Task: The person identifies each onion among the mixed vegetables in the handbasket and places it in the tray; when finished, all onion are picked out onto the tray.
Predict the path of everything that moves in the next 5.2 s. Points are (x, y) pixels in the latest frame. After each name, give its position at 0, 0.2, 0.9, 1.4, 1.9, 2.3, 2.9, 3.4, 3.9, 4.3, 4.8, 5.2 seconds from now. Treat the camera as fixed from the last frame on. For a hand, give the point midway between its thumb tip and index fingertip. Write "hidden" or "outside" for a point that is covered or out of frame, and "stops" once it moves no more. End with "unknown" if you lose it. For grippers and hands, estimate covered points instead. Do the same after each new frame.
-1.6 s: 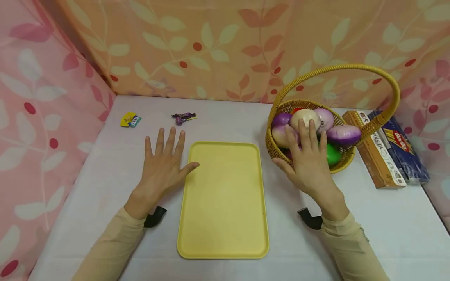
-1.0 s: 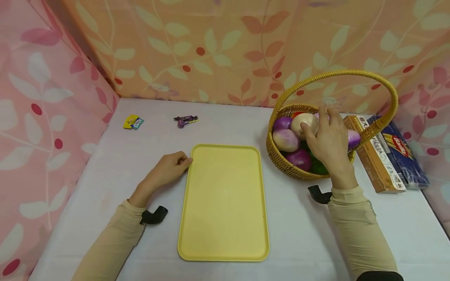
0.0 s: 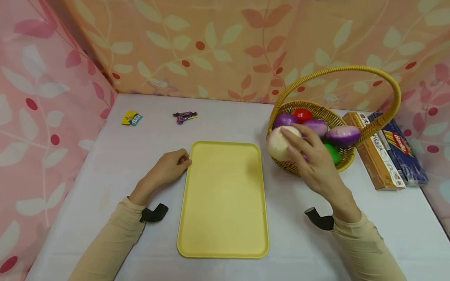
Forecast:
large white onion: (284, 143) (256, 176) (244, 200) (237, 225) stops
small white and purple onion: (286, 137) (286, 137) (286, 137) (286, 137) (286, 136) (293, 134) (289, 139) (251, 177) (249, 186) (251, 185) (251, 180) (248, 185)
right hand: (285, 140) (255, 173) (241, 203) (233, 231) (276, 143) (294, 128) (289, 137) (250, 178) (245, 189) (248, 188) (247, 181) (248, 186)

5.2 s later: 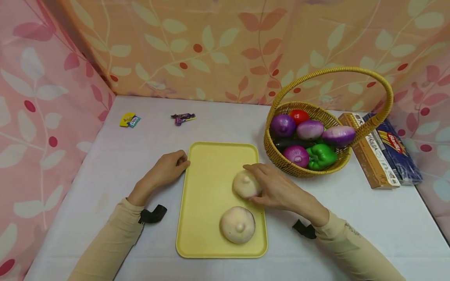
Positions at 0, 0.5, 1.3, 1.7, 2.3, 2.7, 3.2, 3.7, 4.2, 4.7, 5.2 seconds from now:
dark purple onion: (339, 136) (339, 136) (330, 134) (330, 135) (300, 130) (259, 150) (245, 156) (245, 163) (245, 166) (244, 166) (242, 165)
right hand: (246, 186) (245, 193) (330, 128) (334, 134) (299, 130) (257, 147) (246, 157) (244, 161) (244, 166) (243, 165) (262, 147)

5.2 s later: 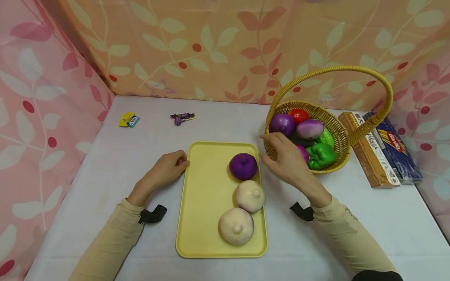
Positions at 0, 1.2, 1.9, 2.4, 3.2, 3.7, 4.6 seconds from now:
magenta onion: (302, 155) (295, 150) (252, 159) (229, 179) (218, 189) (219, 189) (220, 185)
right hand: (261, 146) (298, 148) (252, 159) (225, 182) (217, 194) (219, 194) (303, 118)

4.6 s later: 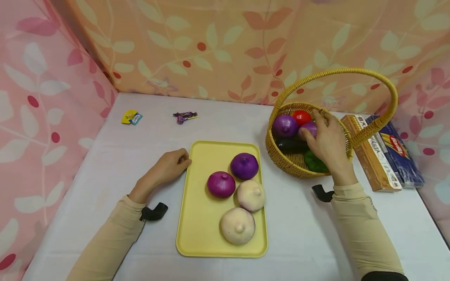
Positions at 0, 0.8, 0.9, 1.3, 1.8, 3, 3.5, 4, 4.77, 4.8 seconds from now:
light purple onion: (309, 131) (265, 140) (247, 144) (220, 155) stops
large purple onion: (285, 126) (285, 126) (285, 126) (285, 126) (285, 126) (283, 126) (286, 128) (271, 139) (209, 221) (209, 221)
right hand: (307, 120) (266, 139) (248, 145) (218, 155) (217, 158) (283, 124) (288, 125) (271, 139) (207, 223) (206, 224)

